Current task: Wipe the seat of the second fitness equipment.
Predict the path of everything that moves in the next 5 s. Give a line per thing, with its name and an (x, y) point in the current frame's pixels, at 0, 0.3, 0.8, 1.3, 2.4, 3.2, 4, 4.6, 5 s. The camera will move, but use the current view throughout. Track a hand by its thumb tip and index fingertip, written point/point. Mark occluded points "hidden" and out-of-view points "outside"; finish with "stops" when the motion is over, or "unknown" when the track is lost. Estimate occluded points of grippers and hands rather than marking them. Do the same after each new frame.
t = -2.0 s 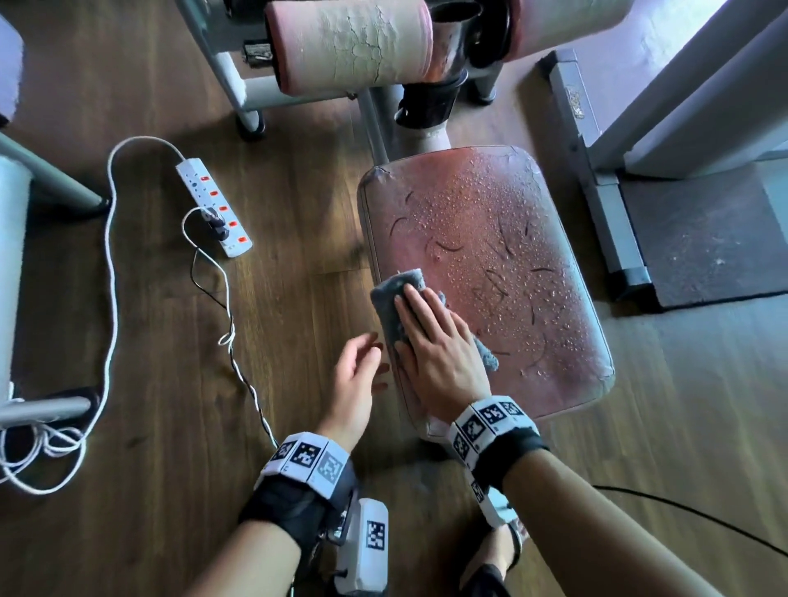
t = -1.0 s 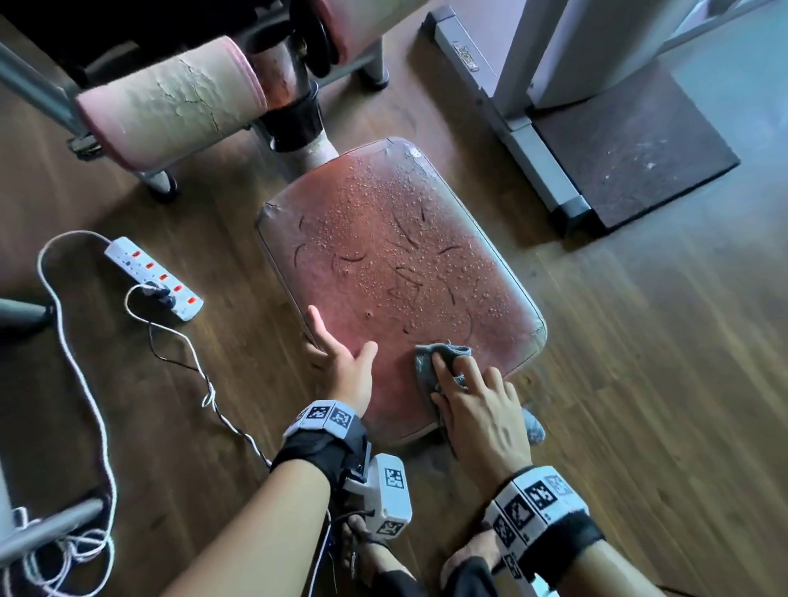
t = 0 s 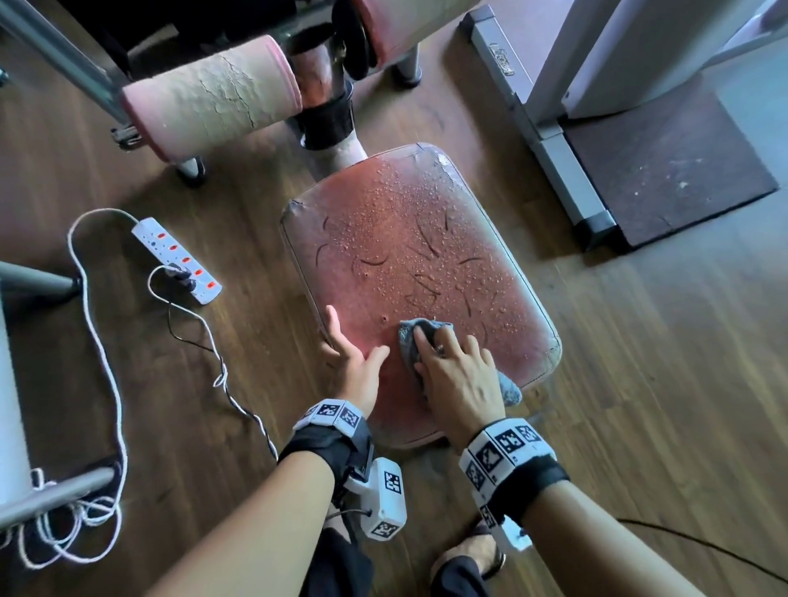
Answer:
grey cleaning cloth: (433, 351) (429, 361) (480, 388) (494, 352) (476, 318) (500, 329) (534, 331) (529, 309) (503, 277)
right hand: (421, 364)/(423, 331) (415, 374)/(418, 340) (466, 398)/(479, 366) (475, 359)/(491, 330) (457, 337)/(471, 301) (478, 353)/(508, 318) (529, 319)/(543, 292) (520, 297)/(527, 264) (490, 280)/(497, 239)

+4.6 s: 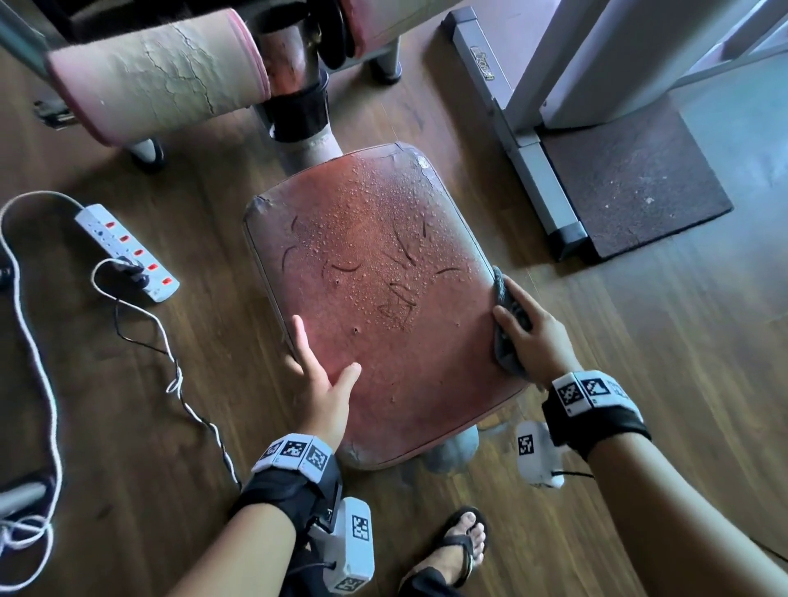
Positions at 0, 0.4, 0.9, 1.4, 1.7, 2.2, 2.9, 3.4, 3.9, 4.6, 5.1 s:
grey cleaning cloth: (506, 322) (481, 289) (466, 263) (463, 255) (460, 246) (430, 196) (445, 213) (481, 299) (468, 290) (439, 321) (422, 312)
right hand: (498, 311)/(505, 276) (468, 292)/(476, 249) (456, 258)/(469, 214) (453, 250)/(461, 207) (450, 243)/(454, 199) (422, 187)/(421, 152) (430, 198)/(435, 166) (463, 311)/(464, 272) (452, 294)/(452, 259) (423, 331)/(421, 294) (404, 326)/(402, 287)

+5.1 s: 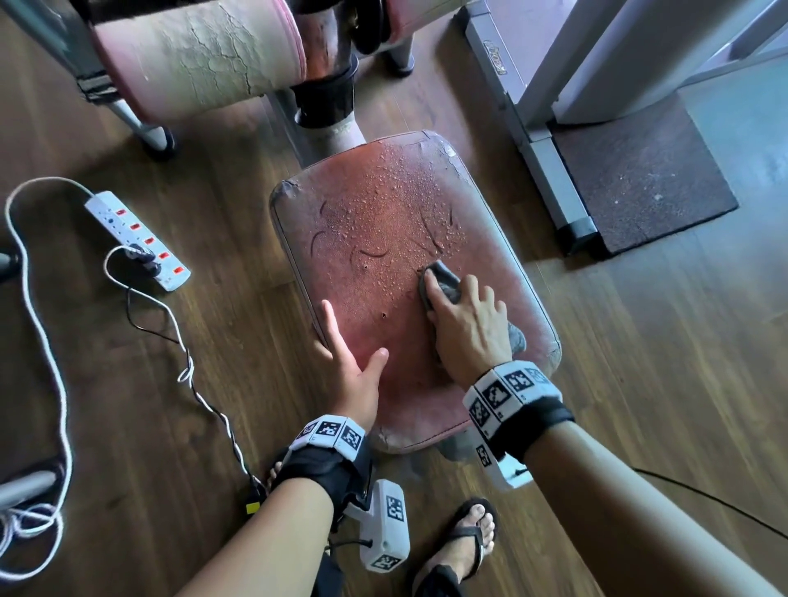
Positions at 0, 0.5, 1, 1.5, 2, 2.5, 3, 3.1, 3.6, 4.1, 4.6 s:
grey cleaning cloth: (451, 298) (420, 309) (395, 273) (373, 264) (402, 360) (330, 240) (338, 206) (338, 200) (343, 203) (343, 218) (443, 312)
left hand: (380, 349)/(323, 301) (383, 348)/(321, 300) (386, 347)/(319, 300) (345, 345)/(324, 302) (312, 337)/(305, 308) (307, 324)/(301, 297) (314, 315)/(296, 283) (313, 313)/(296, 282) (316, 314)/(297, 282) (307, 311)/(294, 279) (355, 264)/(306, 221)
right hand: (433, 312)/(431, 274) (404, 331)/(395, 293) (382, 287)/(368, 252) (364, 282)/(352, 247) (393, 378)/(378, 339) (317, 256)/(308, 226) (325, 218)/(317, 184) (326, 213)/(319, 179) (332, 216)/(325, 180) (333, 236)/(324, 200) (432, 323)/(427, 292)

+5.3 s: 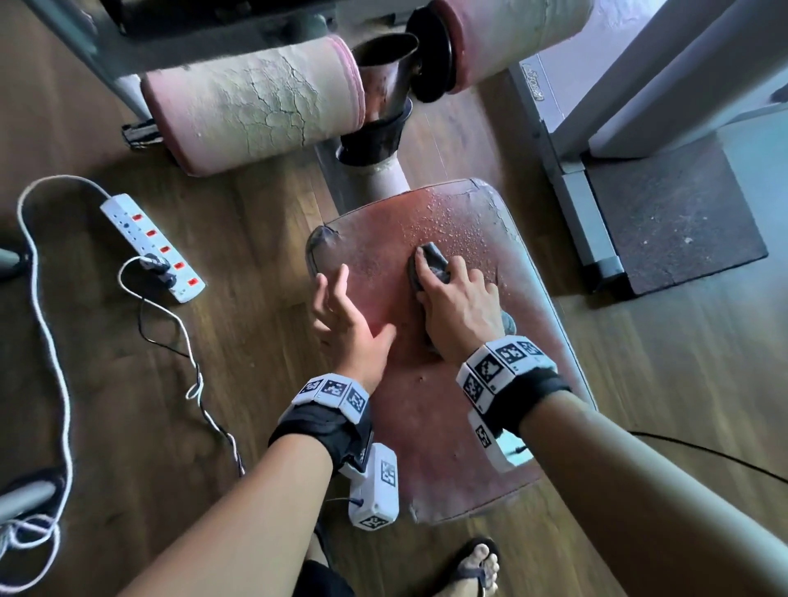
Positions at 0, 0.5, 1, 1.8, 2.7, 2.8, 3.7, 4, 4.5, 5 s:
grey cleaning cloth: (440, 278) (418, 239) (509, 354) (463, 242) (509, 321) (506, 307) (473, 232) (496, 264) (496, 264) (479, 222)
left hand: (391, 325)/(341, 270) (394, 325)/(339, 270) (391, 324)/(341, 267) (390, 322)/(342, 267) (390, 325)/(343, 267) (390, 325)/(343, 267) (388, 323)/(339, 268) (388, 324)/(340, 268) (483, 289)/(478, 233) (492, 260)/(526, 228)
right hand: (422, 290)/(421, 249) (406, 252)/(393, 214) (491, 363)/(488, 324) (450, 254)/(450, 211) (494, 333)/(495, 291) (490, 317)/(493, 274) (449, 257)/(435, 209) (525, 337)/(575, 297) (507, 361)/(564, 329) (508, 362)/(566, 329)

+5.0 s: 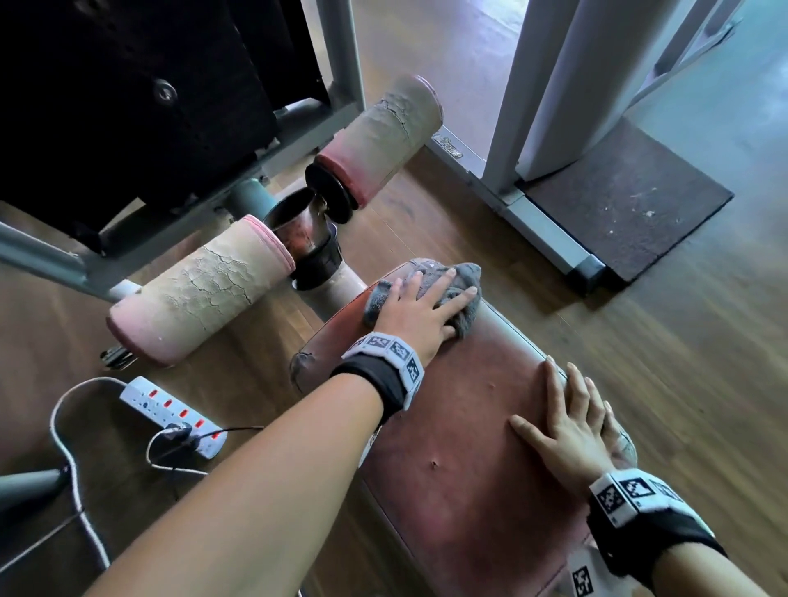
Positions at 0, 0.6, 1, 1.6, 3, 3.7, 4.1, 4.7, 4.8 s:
grey cleaning cloth: (428, 297) (393, 276) (391, 277) (395, 276) (359, 294) (315, 335) (311, 341) (305, 397) (322, 424)
left hand: (456, 323)/(472, 284) (400, 277)/(395, 252) (396, 285)/(393, 256) (398, 284)/(399, 255) (381, 294)/(370, 277) (329, 341)/(323, 312) (321, 350)/(319, 320) (326, 409)/(294, 384) (348, 435)/(311, 414)

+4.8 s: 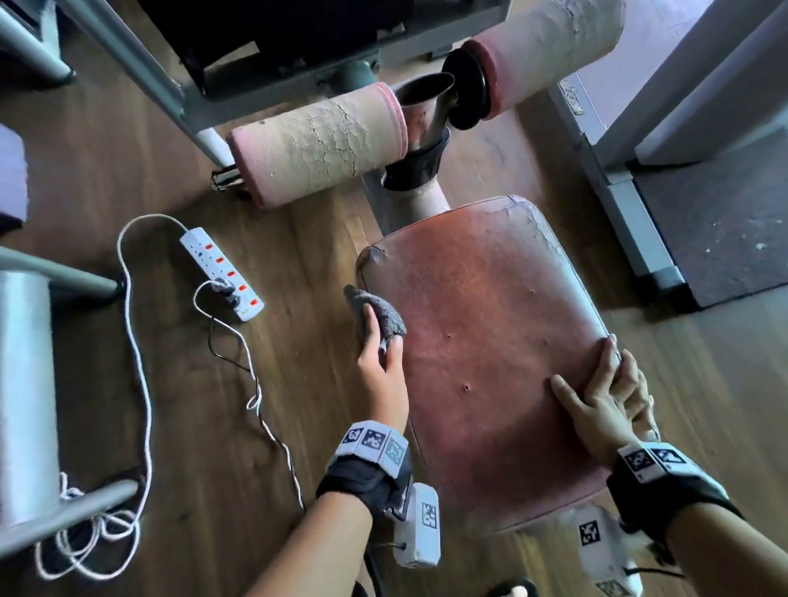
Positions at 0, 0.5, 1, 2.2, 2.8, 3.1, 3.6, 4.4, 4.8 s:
grey cleaning cloth: (377, 316) (379, 331) (380, 334) (407, 398) (422, 442) (430, 465) (437, 471) (547, 479) (519, 460)
left hand: (395, 336)/(367, 305) (398, 348)/(369, 317) (393, 354)/(367, 319) (411, 402)/(385, 370) (428, 451)/(399, 419) (442, 475)/(412, 440) (452, 486)/(420, 449) (545, 477)/(575, 447) (449, 399)/(458, 370)
right hand: (553, 378)/(607, 338) (553, 379)/(609, 338) (551, 374)/(612, 338) (561, 437)/(589, 382) (561, 437)/(589, 382) (561, 437)/(590, 382) (563, 437)/(589, 383) (614, 507)/(661, 463) (477, 471)/(508, 420)

